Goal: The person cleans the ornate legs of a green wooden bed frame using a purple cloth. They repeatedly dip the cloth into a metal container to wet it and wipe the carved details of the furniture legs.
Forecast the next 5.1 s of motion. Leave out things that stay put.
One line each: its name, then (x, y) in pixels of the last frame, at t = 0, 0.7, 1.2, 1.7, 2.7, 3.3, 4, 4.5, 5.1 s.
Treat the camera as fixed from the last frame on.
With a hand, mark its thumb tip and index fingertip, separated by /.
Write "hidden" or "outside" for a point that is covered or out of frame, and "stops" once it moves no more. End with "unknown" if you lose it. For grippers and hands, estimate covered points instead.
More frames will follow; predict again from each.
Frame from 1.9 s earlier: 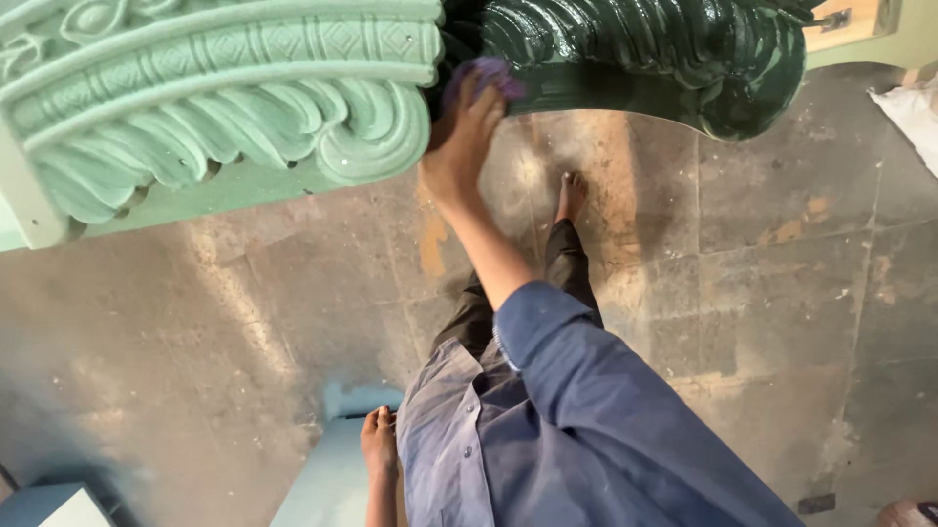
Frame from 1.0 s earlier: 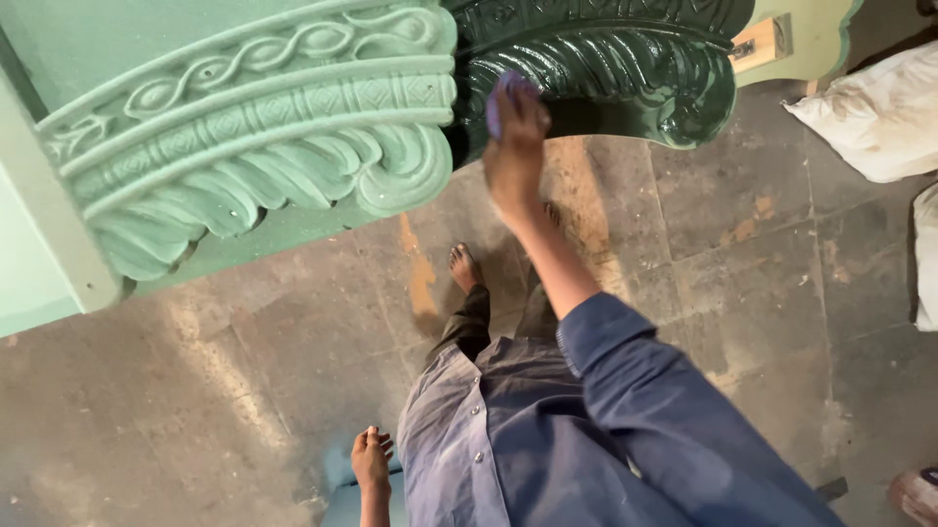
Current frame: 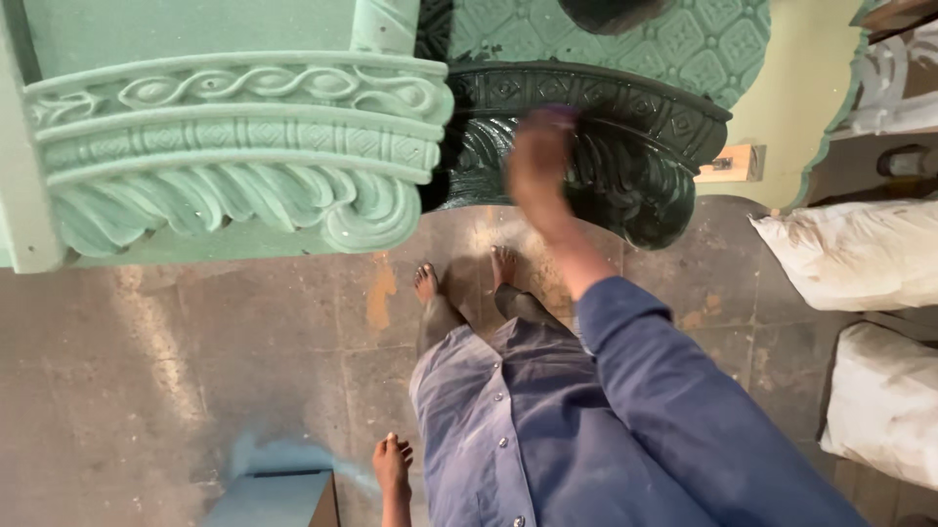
purple cloth: (548, 126) (573, 146) (584, 161) (593, 192) (735, 12) outside outside outside outside
left hand: (391, 423)/(401, 425) (353, 351)/(360, 355) (352, 338)/(359, 343) (357, 345)/(364, 350) (378, 358)/(386, 361) (367, 355)/(369, 356) outside outside outside
right hand: (521, 146)/(523, 142) (560, 186)/(559, 152) (575, 195)/(563, 162) (598, 200)/(588, 177) outside outside outside outside outside

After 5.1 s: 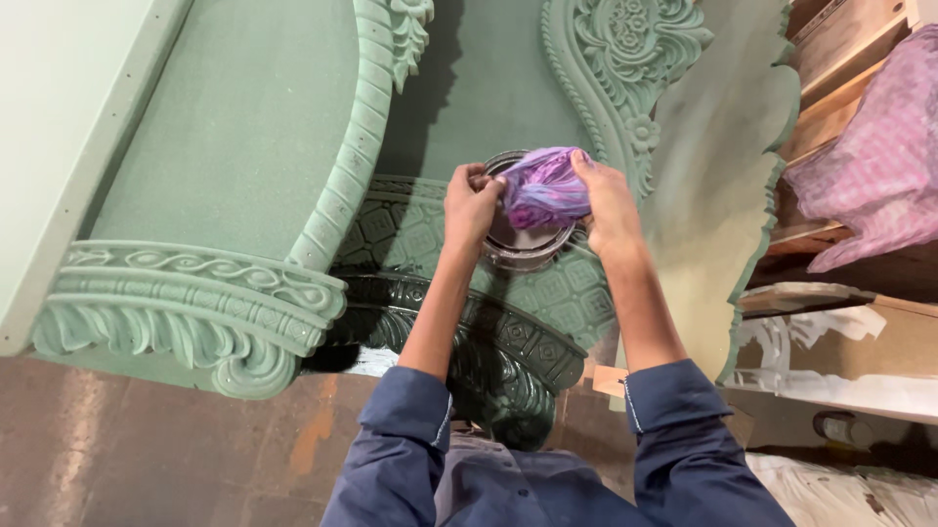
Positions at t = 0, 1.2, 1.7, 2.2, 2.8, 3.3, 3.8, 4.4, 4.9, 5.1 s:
purple cloth: (544, 186) (536, 181) (572, 154) (568, 117) (551, 158) (526, 152) (564, 195) (551, 192) (558, 187) (559, 186)
left hand: (501, 176)/(495, 169) (505, 169)/(509, 162) (553, 147)/(543, 112) (527, 80)/(526, 84) (523, 146)/(531, 145) (510, 152)/(528, 133) (555, 172)/(559, 163) (531, 190)/(533, 188) (524, 179)/(531, 189) (518, 173)/(530, 180)
right hand: (577, 157)/(559, 162) (563, 182)/(560, 169) (584, 143)/(569, 109) (578, 91)/(595, 79) (582, 121)/(556, 137) (532, 200)/(544, 138) (586, 171)/(562, 166) (586, 173)/(577, 166) (595, 180)/(590, 183) (593, 171)/(597, 180)

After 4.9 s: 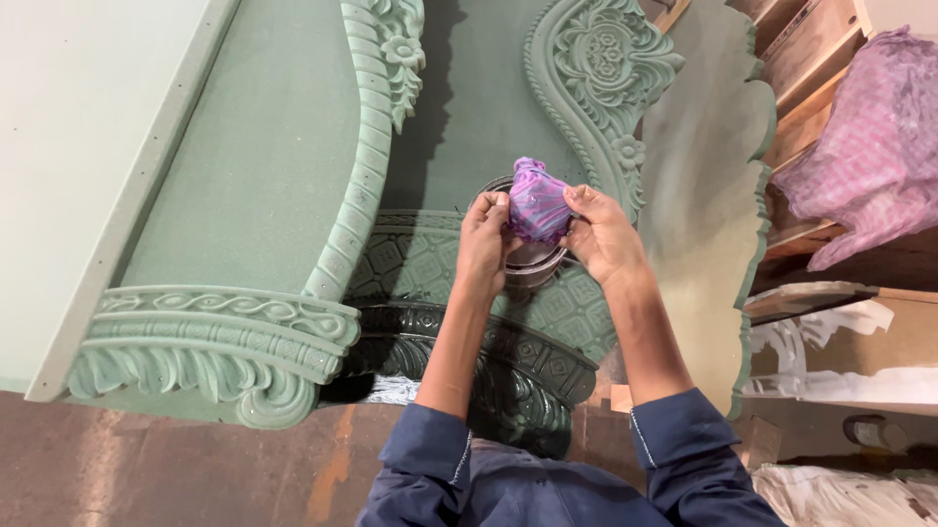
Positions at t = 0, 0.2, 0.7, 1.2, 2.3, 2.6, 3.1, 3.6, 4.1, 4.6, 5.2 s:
purple cloth: (538, 202) (538, 201) (539, 216) (525, 211) (539, 198) (531, 203) (540, 227) (537, 223) (506, 211) (509, 212) (515, 218)
left hand: (505, 197)/(512, 206) (499, 192)/(511, 198) (510, 193)/(532, 193) (506, 197)/(515, 202) (548, 211)/(521, 184) (507, 188)/(512, 180) (521, 208)/(529, 203) (514, 207)/(510, 208) (426, 233)/(438, 226) (342, 424)/(356, 415) (341, 512)/(354, 512)
right hand: (571, 192)/(567, 196) (569, 184)/(574, 192) (560, 196)/(561, 193) (548, 200)/(545, 196) (564, 181)/(541, 186) (568, 179)/(549, 183) (557, 201)/(549, 203) (572, 193)/(543, 196) (504, 222)/(505, 206) (500, 218)/(494, 201) (516, 225)/(509, 214)

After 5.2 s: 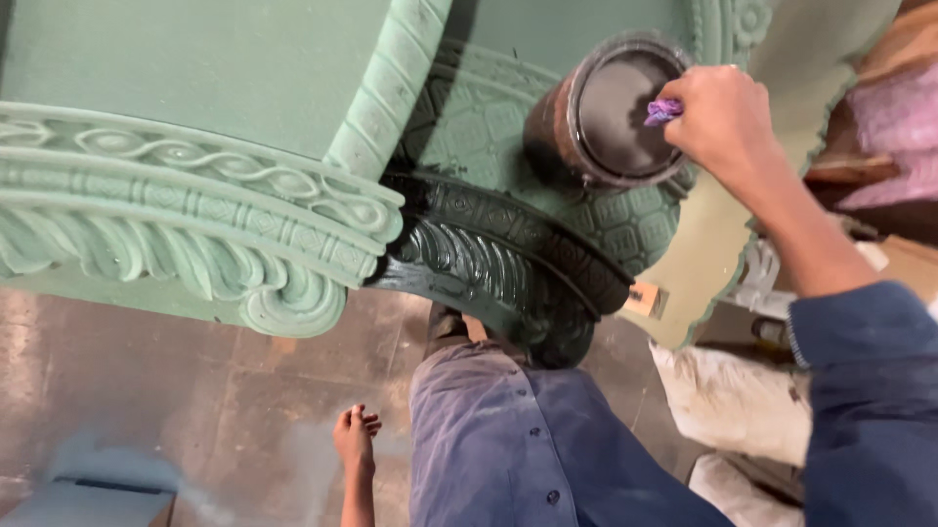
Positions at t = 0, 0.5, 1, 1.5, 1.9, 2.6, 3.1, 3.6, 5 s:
purple cloth: (670, 111) (666, 274) (528, 329) (497, 325) (514, 358) (554, 417) (620, 391) (597, 371) (532, 365)
left hand: (353, 403)/(364, 401) (342, 437)/(352, 435) outside outside (311, 525)/(323, 522) (319, 515)/(328, 513) (336, 492)/(346, 494) (542, 358)/(538, 338) (494, 352)/(499, 321)
right hand: (670, 122)/(661, 104) (651, 272)/(661, 235) (535, 347)/(517, 325) (496, 340)/(486, 326) (514, 364)/(502, 344) (549, 420)/(548, 399) (623, 402)/(631, 369) (594, 375)/(596, 356) (529, 377)/(526, 352)

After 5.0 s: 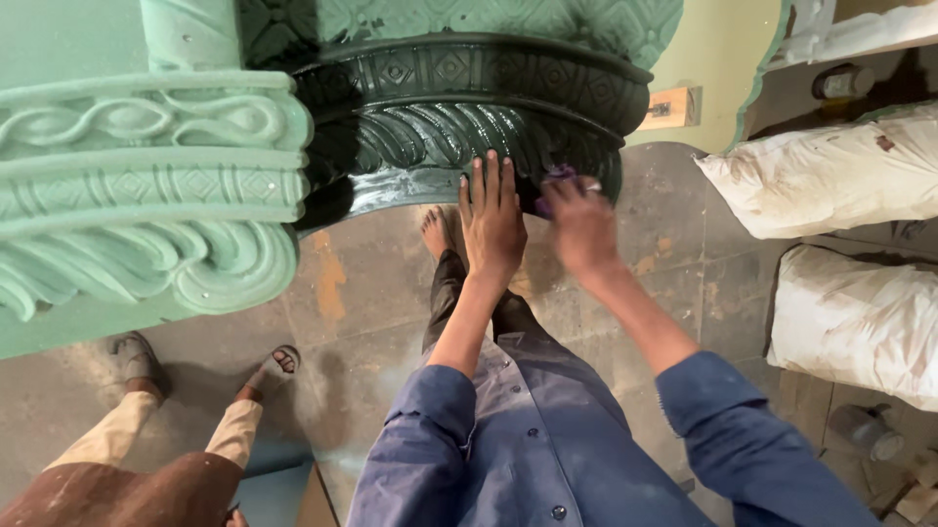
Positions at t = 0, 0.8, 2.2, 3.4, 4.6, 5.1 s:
purple cloth: (560, 190) (510, 171) (388, 187) (295, 152) (354, 167) (424, 175)
left hand: (513, 198)/(504, 158) (491, 196)/(471, 160) (404, 251)/(370, 234) (393, 248)/(361, 250) (409, 237)/(373, 234) (412, 234)/(377, 230)
right hand: (561, 206)/(547, 178) (512, 186)/(498, 162) (393, 214)/(367, 198) (340, 181)/(325, 170) (350, 176)/(328, 167) (430, 201)/(413, 186)

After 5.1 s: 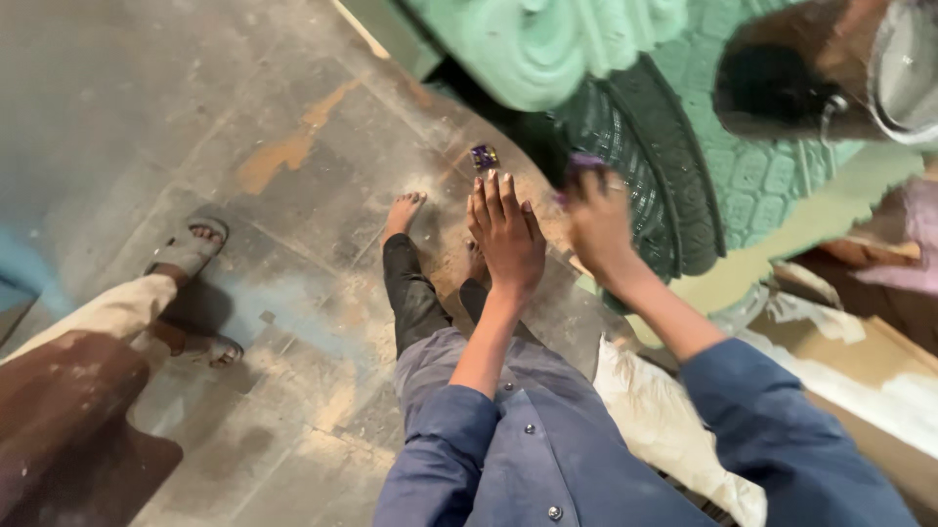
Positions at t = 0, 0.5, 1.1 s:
purple cloth: (582, 176) (577, 232) (574, 285)
left hand: (525, 203)/(506, 174) (540, 227)/(529, 191) (546, 251)/(545, 216)
right hand: (563, 196)/(564, 174) (566, 247)/(571, 220) (564, 297)/(580, 269)

